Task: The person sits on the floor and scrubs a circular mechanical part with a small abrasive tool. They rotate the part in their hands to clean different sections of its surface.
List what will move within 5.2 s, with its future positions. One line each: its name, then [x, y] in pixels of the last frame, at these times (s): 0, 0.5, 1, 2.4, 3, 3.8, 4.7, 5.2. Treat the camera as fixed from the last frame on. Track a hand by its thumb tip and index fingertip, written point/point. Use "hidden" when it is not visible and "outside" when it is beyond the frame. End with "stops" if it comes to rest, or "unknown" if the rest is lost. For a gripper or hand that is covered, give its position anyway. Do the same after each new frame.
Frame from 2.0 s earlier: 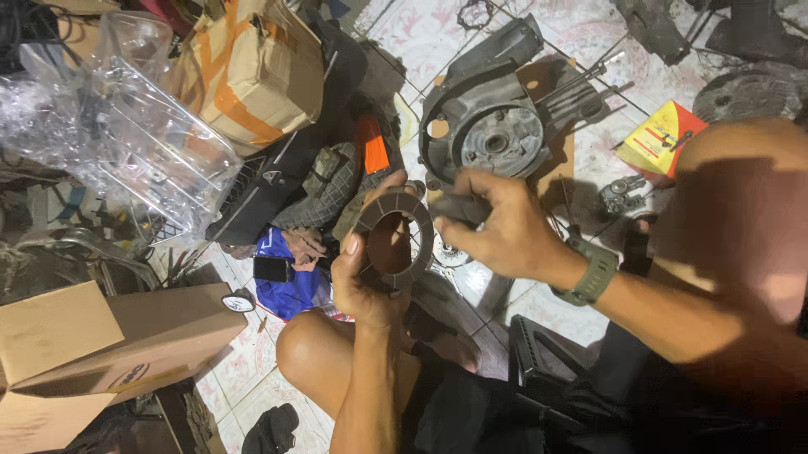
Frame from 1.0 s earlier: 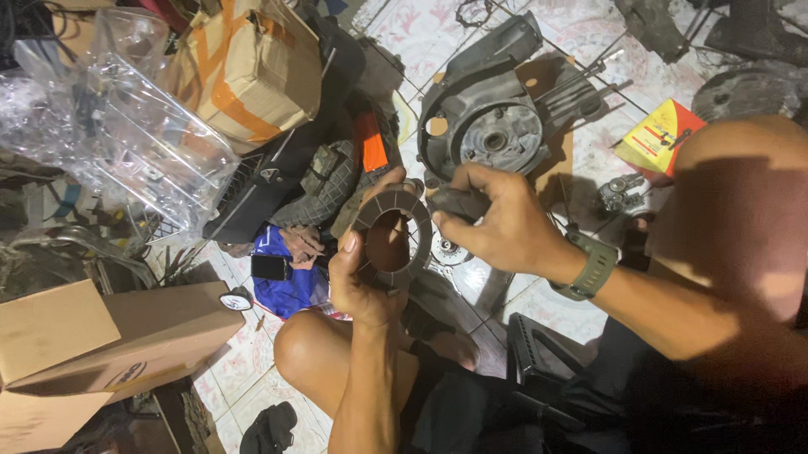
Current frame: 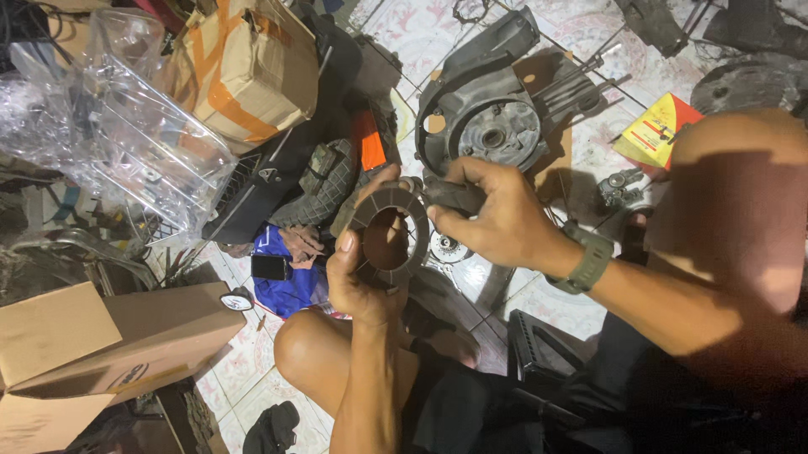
ring-shaped clutch friction plate: [388, 237] [396, 237] [394, 238] [366, 220] [379, 224] stops
folded dark sandpaper piece: [453, 195] [456, 191] [455, 179] [450, 231] [456, 184] [457, 180] [452, 194] [454, 193]
left hand: [352, 251]/[389, 181] [363, 253]/[399, 185] [359, 248]/[396, 182] [323, 246]/[311, 168] [322, 235]/[357, 176] [337, 228]/[372, 175] stops
right hand: [438, 215]/[446, 206] [442, 211]/[448, 204] [435, 196]/[442, 187] [423, 229]/[417, 221] [437, 208]/[435, 172] [435, 197]/[441, 185] [433, 212]/[439, 198] [437, 211]/[442, 200]

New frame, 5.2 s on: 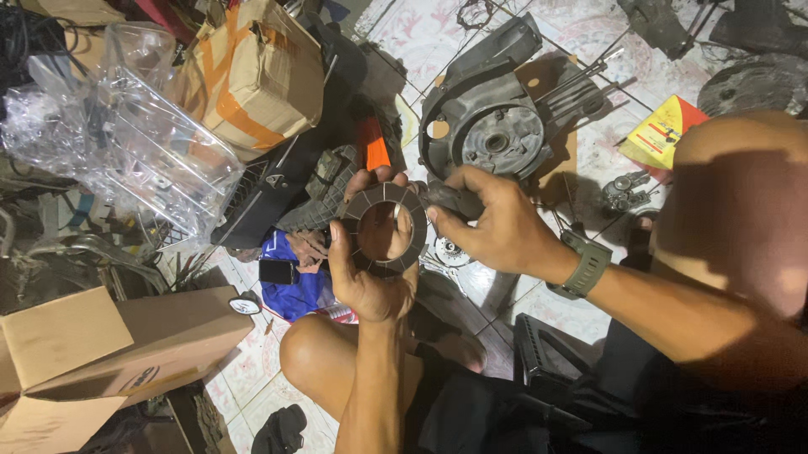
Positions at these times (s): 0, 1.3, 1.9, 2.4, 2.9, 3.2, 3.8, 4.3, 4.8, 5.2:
folded dark sandpaper piece: [452, 199] [448, 200] [450, 192] [449, 192] [464, 178] [454, 197] [446, 192] [446, 192] [444, 191] [451, 203]
left hand: [336, 233]/[365, 180] [332, 234]/[362, 178] [335, 235]/[366, 177] [329, 237]/[359, 180] [318, 233]/[354, 177] [321, 232]/[355, 177] [327, 233]/[360, 178] stops
right hand: [435, 216]/[441, 206] [426, 216]/[435, 205] [432, 207]/[438, 198] [431, 205]/[437, 199] [438, 198]/[446, 190] [436, 212]/[438, 203] [432, 208]/[439, 197] [432, 207]/[438, 200] [427, 205]/[433, 198] [433, 219]/[436, 211]

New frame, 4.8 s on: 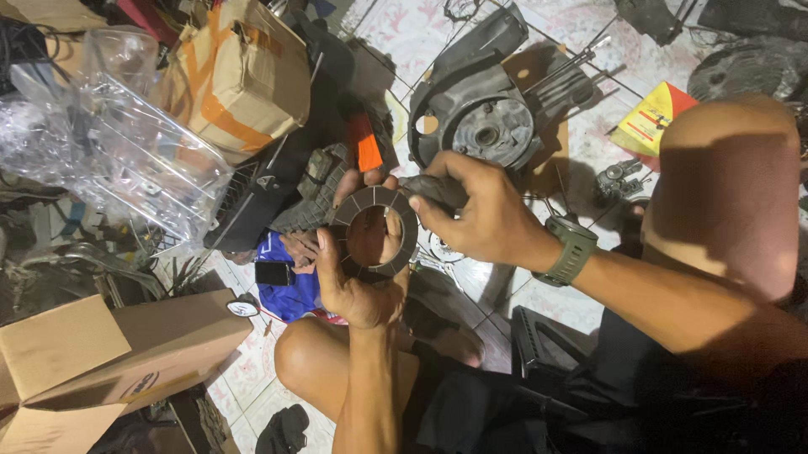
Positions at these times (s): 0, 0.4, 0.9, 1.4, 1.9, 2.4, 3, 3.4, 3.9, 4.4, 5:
folded dark sandpaper piece: [433, 189] [441, 201] [440, 202] [441, 196] [442, 196] [440, 195] [440, 201] [456, 168] [452, 200] [453, 203] [462, 172]
right hand: [417, 204]/[423, 197] [423, 217]/[426, 210] [426, 216]/[430, 211] [424, 213]/[430, 205] [422, 215]/[427, 206] [422, 211]/[428, 204] [426, 216]/[431, 208] [438, 178]/[438, 143] [429, 218]/[415, 210] [427, 216]/[418, 213] [439, 188]/[437, 165]

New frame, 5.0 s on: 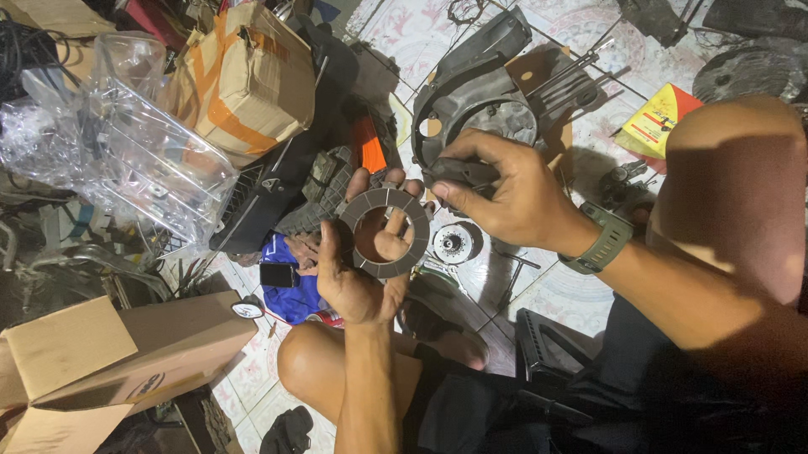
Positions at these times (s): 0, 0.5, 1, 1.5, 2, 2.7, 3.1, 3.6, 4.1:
folded dark sandpaper piece: [462, 174] [460, 172] [454, 193] [448, 206] [438, 210] [429, 223] [431, 217] [445, 202] [436, 213]
left hand: [322, 231]/[362, 177] [323, 238]/[372, 172] [317, 239]/[376, 178] [320, 235]/[380, 178] [328, 236]/[382, 181] [343, 240]/[392, 186] [330, 238]/[382, 183] [319, 235]/[379, 180] [326, 232]/[378, 179]
right hand: [439, 190]/[437, 167] [446, 196]/[440, 170] [430, 211]/[426, 193] [432, 214]/[424, 210] [434, 214]/[428, 214] [429, 222]/[421, 227] [433, 212]/[426, 220] [435, 213]/[421, 208] [427, 218]/[421, 216]

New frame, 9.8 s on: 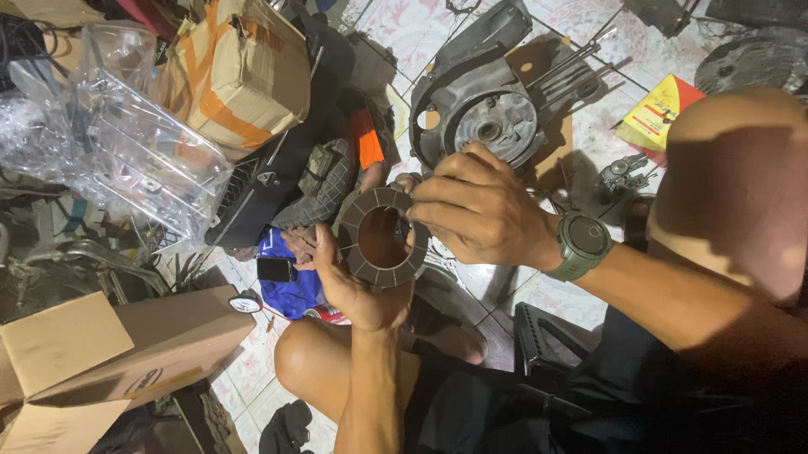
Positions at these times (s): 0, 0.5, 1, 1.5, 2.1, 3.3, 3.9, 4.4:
ring-shaped clutch friction plate: [384, 237] [385, 235] [365, 233] [373, 234] [384, 230] stops
folded dark sandpaper piece: [418, 221] [419, 219] [436, 198] [452, 184] [434, 195] [429, 205] stops
left hand: [320, 237]/[370, 176] [326, 232]/[375, 174] [296, 229]/[358, 170] [308, 236]/[383, 177] [324, 226]/[393, 175] [330, 232]/[380, 186] stops
right hand: [417, 215]/[412, 224] [416, 217]/[411, 223] [446, 193]/[388, 205] [432, 190]/[430, 183] [437, 190]/[422, 191] [422, 201]/[420, 205] [422, 208]/[420, 211] [426, 201]/[424, 207]

